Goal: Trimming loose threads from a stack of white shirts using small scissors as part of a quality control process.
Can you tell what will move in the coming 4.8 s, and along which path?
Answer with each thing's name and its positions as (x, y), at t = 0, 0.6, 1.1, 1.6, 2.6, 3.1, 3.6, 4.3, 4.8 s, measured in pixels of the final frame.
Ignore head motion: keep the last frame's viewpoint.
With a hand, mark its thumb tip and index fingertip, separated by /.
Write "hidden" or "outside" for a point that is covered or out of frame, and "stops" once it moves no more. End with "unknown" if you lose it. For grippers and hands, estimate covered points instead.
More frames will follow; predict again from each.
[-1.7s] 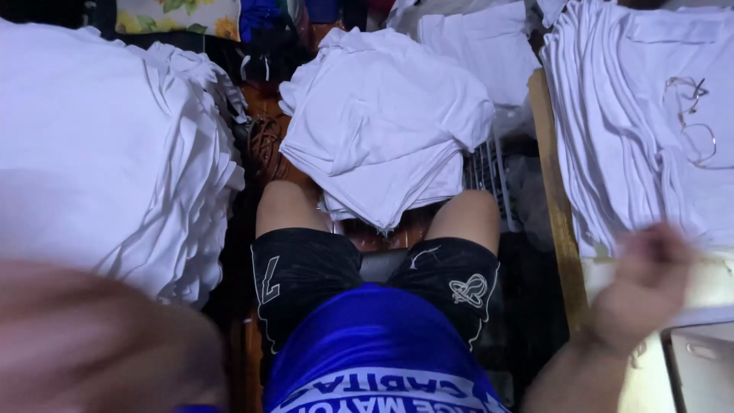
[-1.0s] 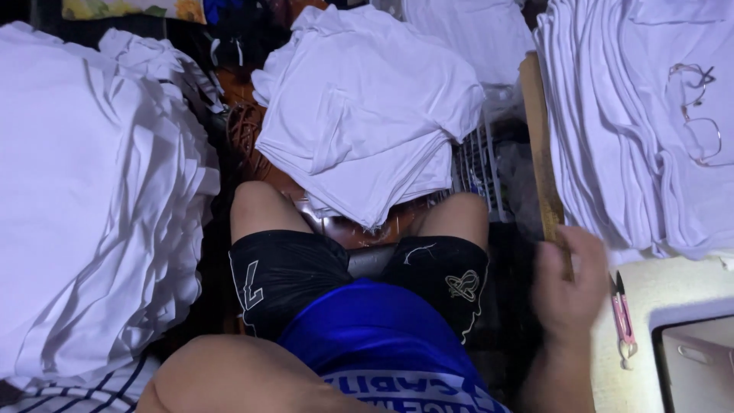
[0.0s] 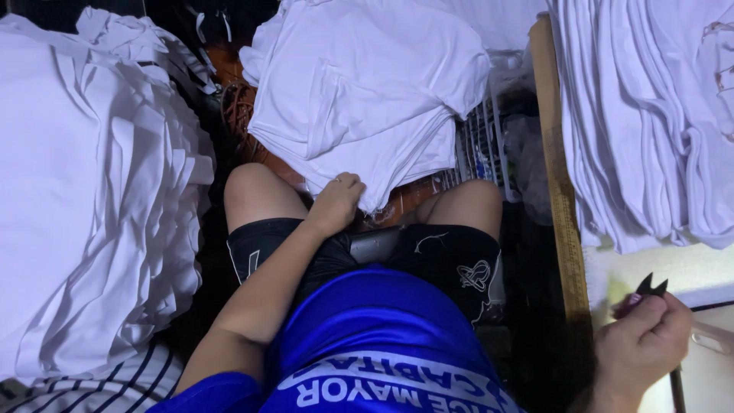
pink thread snips with black blades: (640, 298) (362, 192) (372, 179) (397, 176) (395, 175) (378, 185) stops
left hand: (352, 196)/(357, 193) (310, 174)/(301, 160) (357, 210)/(349, 201) (353, 173)/(356, 180) (357, 184)/(354, 196) (355, 182)/(357, 191) (356, 177)/(355, 186) stops
right hand: (649, 293)/(638, 291) (364, 195)/(365, 192) (363, 180)/(365, 184) (383, 172)/(379, 168) (379, 175)/(380, 183) (368, 183)/(369, 186) (374, 189)/(379, 173) (374, 184)/(375, 179) (369, 187)/(369, 187)

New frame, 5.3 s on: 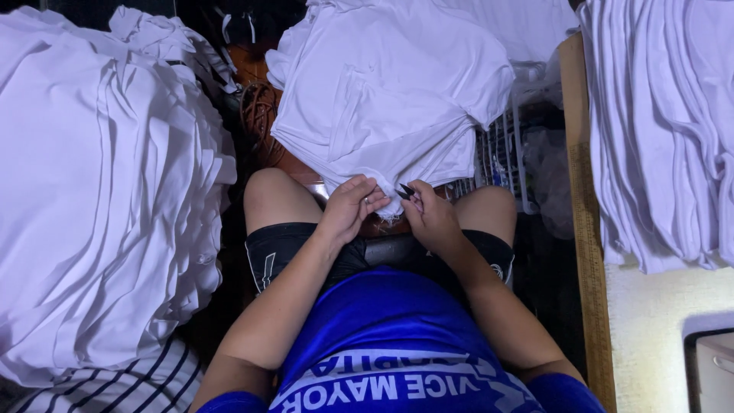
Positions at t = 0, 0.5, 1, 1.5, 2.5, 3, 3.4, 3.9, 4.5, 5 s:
pink thread snips with black blades: (411, 196) (403, 193) (398, 214) (388, 218) (411, 195) (417, 197) (411, 215) (405, 211) (416, 184) (433, 191)
left hand: (376, 180)/(375, 185) (378, 181)/(378, 186) (377, 180)/(377, 186) (376, 175)/(375, 183) (378, 182)/(384, 178) (392, 184)/(396, 187) (385, 177)/(389, 179) (385, 185)/(388, 187) (379, 197)/(374, 218) (391, 189)/(396, 187)
right hand: (404, 200)/(410, 183) (395, 198)/(402, 183) (394, 212)/(395, 202) (386, 226)/(383, 219) (397, 179)/(396, 181) (403, 180)/(402, 183) (407, 187)/(397, 203) (397, 189)/(390, 199) (401, 176)/(400, 173) (415, 185)/(417, 183)

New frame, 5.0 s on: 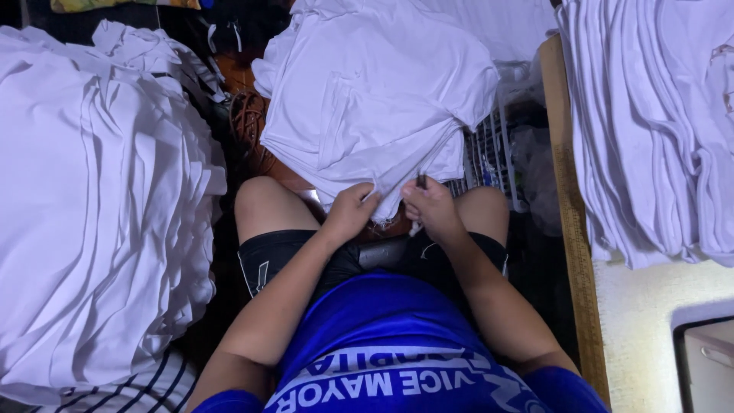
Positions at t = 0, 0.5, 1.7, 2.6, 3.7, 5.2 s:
pink thread snips with black blades: (420, 195) (384, 189) (373, 205) (398, 182) (398, 181) (382, 241)
left hand: (379, 194)/(383, 192) (374, 199)/(383, 195) (338, 185)/(341, 186) (369, 201)/(369, 194) (367, 184)/(371, 191) (359, 174)/(358, 184)
right hand: (402, 190)/(404, 188) (374, 190)/(375, 182) (375, 210)/(378, 206) (384, 185)/(385, 190) (389, 182)/(387, 177) (380, 242)/(380, 243)

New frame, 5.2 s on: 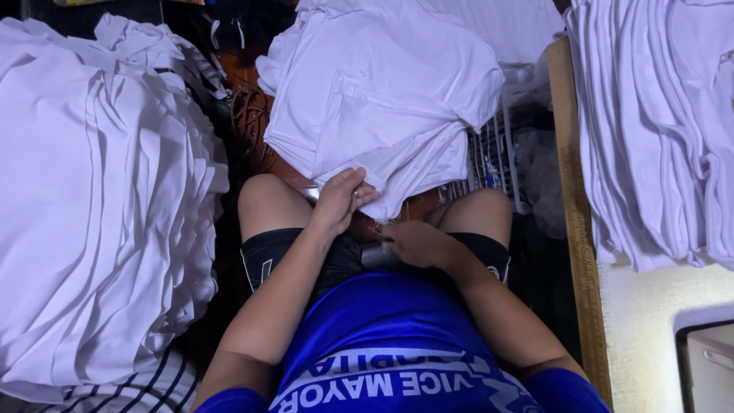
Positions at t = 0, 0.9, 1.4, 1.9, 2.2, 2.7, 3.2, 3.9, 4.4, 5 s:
pink thread snips with black blades: (388, 239) (394, 187) (403, 194) (398, 215) (401, 189) (394, 188) (394, 190) (391, 240) (389, 198) (388, 181)
right hand: (386, 239)/(385, 241) (388, 194)/(394, 178) (389, 200)/(395, 179) (388, 224)/(392, 211) (393, 194)/(398, 179) (386, 194)/(390, 180) (390, 196)/(391, 185) (393, 245)/(395, 247) (378, 202)/(381, 202) (377, 184)/(385, 178)

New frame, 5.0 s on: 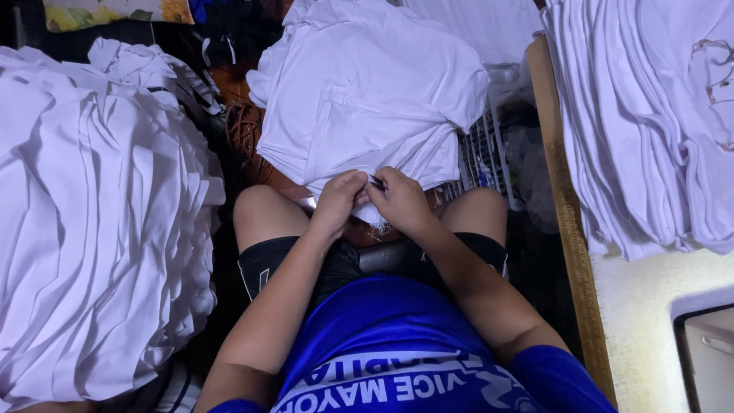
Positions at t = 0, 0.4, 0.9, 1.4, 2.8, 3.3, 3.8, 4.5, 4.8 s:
pink thread snips with black blades: (380, 185) (403, 197) (403, 203) (405, 200) (408, 197) (382, 199) (387, 188) (402, 198) (387, 199)
left hand: (363, 175)/(369, 181) (371, 187)/(372, 181) (380, 193)/(381, 193) (371, 185)/(376, 186) (382, 231)/(364, 259) (319, 113)/(308, 97) (390, 220)/(381, 212) (365, 184)/(363, 194) (373, 187)/(371, 194)
right hand: (369, 188)/(377, 181) (385, 180)/(385, 182) (389, 187)/(392, 189) (394, 178)/(389, 189) (393, 181)/(395, 182) (370, 202)/(379, 197) (375, 193)/(383, 199) (385, 198)/(385, 195) (380, 198)/(380, 203)

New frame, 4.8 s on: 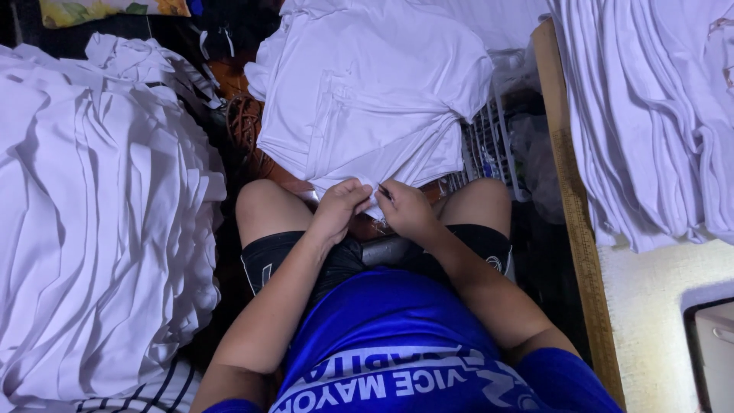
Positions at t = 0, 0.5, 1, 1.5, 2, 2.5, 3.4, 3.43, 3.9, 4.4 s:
pink thread snips with black blades: (387, 194) (398, 193) (380, 187) (388, 194) (385, 188) (392, 205) (376, 199) (378, 207) (380, 178) (396, 197)
left hand: (372, 182)/(370, 189) (353, 174)/(354, 178) (356, 174)/(358, 178) (351, 172)/(350, 177) (355, 172)/(352, 178) (354, 170)/(353, 176) (355, 171)/(354, 177) (355, 170)/(354, 176) (364, 173)/(369, 180) (382, 202)/(372, 180)
right hand: (379, 193)/(379, 198) (392, 197)/(395, 183) (377, 194)/(380, 182) (381, 200)/(388, 185) (378, 194)/(384, 182) (384, 212)/(389, 199) (376, 205)/(375, 196) (376, 214)/(375, 202) (368, 183)/(374, 176) (381, 178)/(381, 185)

